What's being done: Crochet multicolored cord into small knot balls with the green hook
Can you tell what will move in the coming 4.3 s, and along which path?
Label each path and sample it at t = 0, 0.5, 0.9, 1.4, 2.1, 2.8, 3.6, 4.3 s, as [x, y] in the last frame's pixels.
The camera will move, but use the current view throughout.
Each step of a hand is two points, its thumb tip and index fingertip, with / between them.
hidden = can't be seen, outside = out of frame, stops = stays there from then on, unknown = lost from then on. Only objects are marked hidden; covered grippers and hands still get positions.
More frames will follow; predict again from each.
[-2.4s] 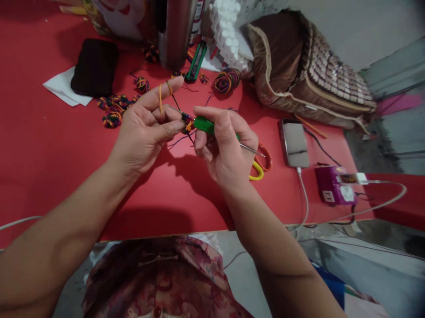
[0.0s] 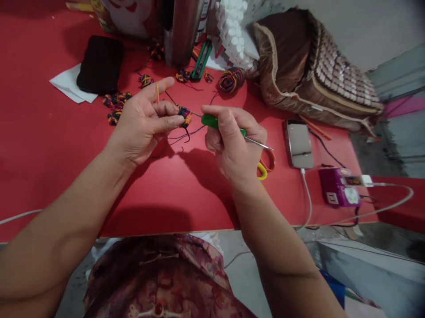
green-handled crochet hook: [224, 125] [228, 125] [231, 125] [232, 126] [217, 122] [211, 118] [206, 124] [211, 127]
multicolored crocheted cord piece: [185, 117] [183, 116] [181, 118] [180, 124] [191, 118] [186, 118] [183, 125] [186, 120]
left hand: [191, 120]/[174, 81] [187, 120]/[173, 77] [183, 126]/[175, 77] [186, 129]/[182, 83] [195, 126]/[176, 77] [191, 129]/[178, 88] [189, 132]/[180, 94] [189, 128]/[179, 86]
right hand: [220, 106]/[204, 109] [221, 110]/[205, 109] [223, 107]/[206, 113] [220, 104]/[210, 118] [223, 89]/[199, 105] [211, 100]/[195, 108] [214, 96]/[188, 117] [193, 114]/[191, 113]

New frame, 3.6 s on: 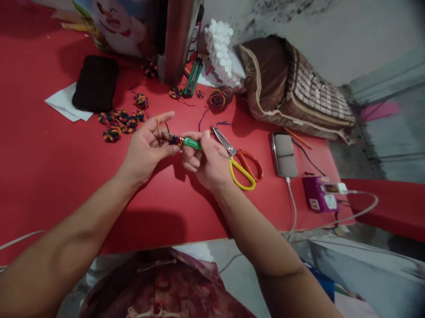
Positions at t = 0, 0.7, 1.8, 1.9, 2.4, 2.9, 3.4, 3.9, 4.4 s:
green-handled crochet hook: [197, 146] [202, 147] [200, 149] [203, 148] [204, 156] [214, 157] [212, 155] [228, 156] [224, 158]
multicolored crocheted cord piece: [177, 142] [179, 139] [181, 137] [182, 138] [181, 145] [188, 149] [188, 145] [200, 142] [196, 146]
left hand: [182, 149]/[174, 114] [183, 146]/[172, 107] [188, 143]/[173, 110] [190, 146]/[174, 110] [187, 151]/[182, 109] [179, 124]/[173, 105] [194, 147]/[176, 107] [191, 141]/[182, 157] [186, 127]/[190, 122]
right hand: [203, 123]/[180, 138] [186, 136]/[183, 134] [185, 140]/[183, 136] [185, 141]/[183, 135] [185, 142]/[176, 142] [190, 139]/[183, 139] [192, 137]/[184, 137] [207, 134]/[199, 130] [205, 136]/[196, 132]

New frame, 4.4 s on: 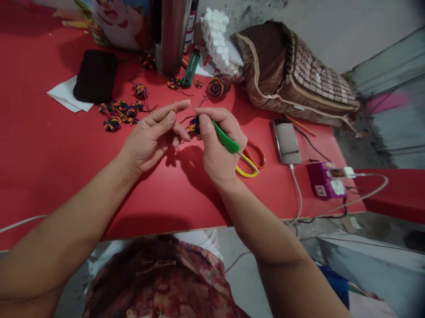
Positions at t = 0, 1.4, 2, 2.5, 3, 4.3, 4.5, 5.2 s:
green-handled crochet hook: [223, 137] [228, 134] [219, 134] [211, 134] [203, 136] stops
multicolored crocheted cord piece: [195, 126] [198, 125] [197, 129] [188, 128] [181, 134] [183, 129] stops
left hand: [184, 110]/[187, 106] [175, 102]/[190, 98] unknown
right hand: [202, 115]/[193, 113] [204, 112]/[197, 111] [197, 108]/[196, 116] [190, 115]/[183, 117] [180, 124]/[175, 129] [189, 126]/[174, 124] [188, 125]/[176, 120] [190, 128]/[175, 120]

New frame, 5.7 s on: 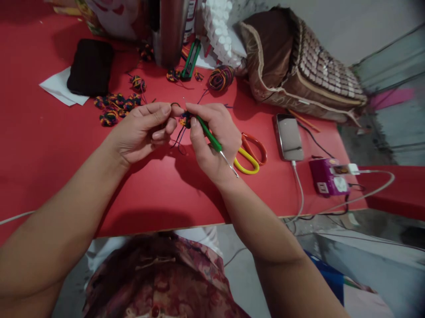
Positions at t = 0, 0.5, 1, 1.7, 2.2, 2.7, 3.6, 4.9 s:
green-handled crochet hook: [209, 133] [204, 136] [201, 134] [198, 130] [201, 129] [207, 124] stops
multicolored crocheted cord piece: [187, 120] [181, 124] [182, 120] [179, 111] [180, 116] [180, 117] [182, 119] [184, 117]
left hand: [178, 104]/[179, 114] [173, 91]/[179, 95] [184, 119]/[179, 95] [184, 114]/[171, 82] [187, 112]/[170, 82] [188, 114]/[176, 83] [188, 123]/[174, 80] [188, 121]/[178, 92]
right hand: [193, 121]/[179, 112] [188, 121]/[173, 117] [185, 122]/[177, 112] [185, 123]/[177, 103] [191, 120]/[184, 108] [201, 112]/[190, 110] [203, 100]/[191, 110] [213, 92]/[189, 104]

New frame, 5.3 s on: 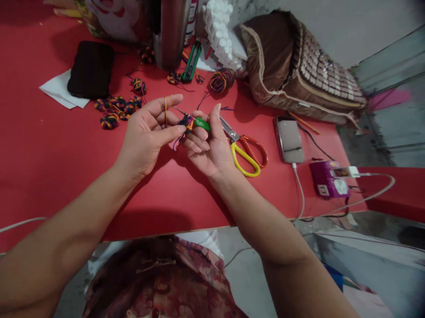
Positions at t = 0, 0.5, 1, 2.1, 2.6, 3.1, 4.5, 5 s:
green-handled crochet hook: [207, 127] [220, 129] [226, 128] [186, 145] [200, 144] [217, 133] [211, 124] [209, 124]
multicolored crocheted cord piece: [187, 123] [186, 136] [183, 134] [174, 123] [176, 122] [176, 126] [182, 118] [185, 119]
left hand: [187, 131]/[183, 100] [188, 140]/[195, 103] [187, 135]/[194, 98] [183, 122]/[171, 93] [185, 123]/[175, 85] [182, 128]/[184, 97] [193, 128]/[182, 84] [191, 123]/[174, 83]
right hand: [215, 88]/[189, 113] [234, 74]/[200, 124] [248, 74]/[205, 123] [167, 140]/[164, 124] [177, 137]/[171, 128] [202, 109]/[186, 125] [226, 83]/[187, 113] [223, 99]/[183, 111]

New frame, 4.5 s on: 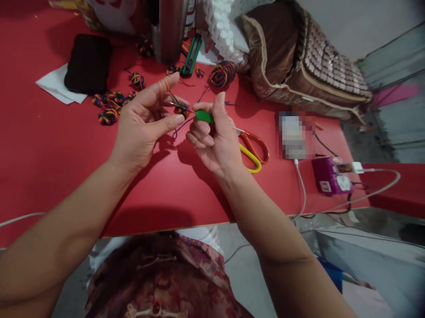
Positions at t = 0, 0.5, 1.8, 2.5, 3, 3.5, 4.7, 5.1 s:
green-handled crochet hook: [211, 118] [209, 119] [206, 130] [212, 126] [217, 125] [219, 125] [227, 122] [214, 121]
multicolored crocheted cord piece: [181, 112] [184, 114] [185, 118] [182, 115] [178, 112] [176, 113] [176, 121] [184, 118]
left hand: [193, 123]/[181, 76] [190, 117]/[173, 76] [190, 119]/[175, 85] [185, 114]/[171, 85] [182, 114]/[167, 82] [182, 114]/[167, 78] [184, 120]/[173, 84] [188, 122]/[172, 77]
right hand: [227, 75]/[187, 107] [223, 92]/[183, 105] [201, 117]/[188, 109] [213, 105]/[192, 109] [215, 102]/[194, 108] [219, 99]/[195, 112] [255, 90]/[200, 119] [239, 70]/[197, 106]

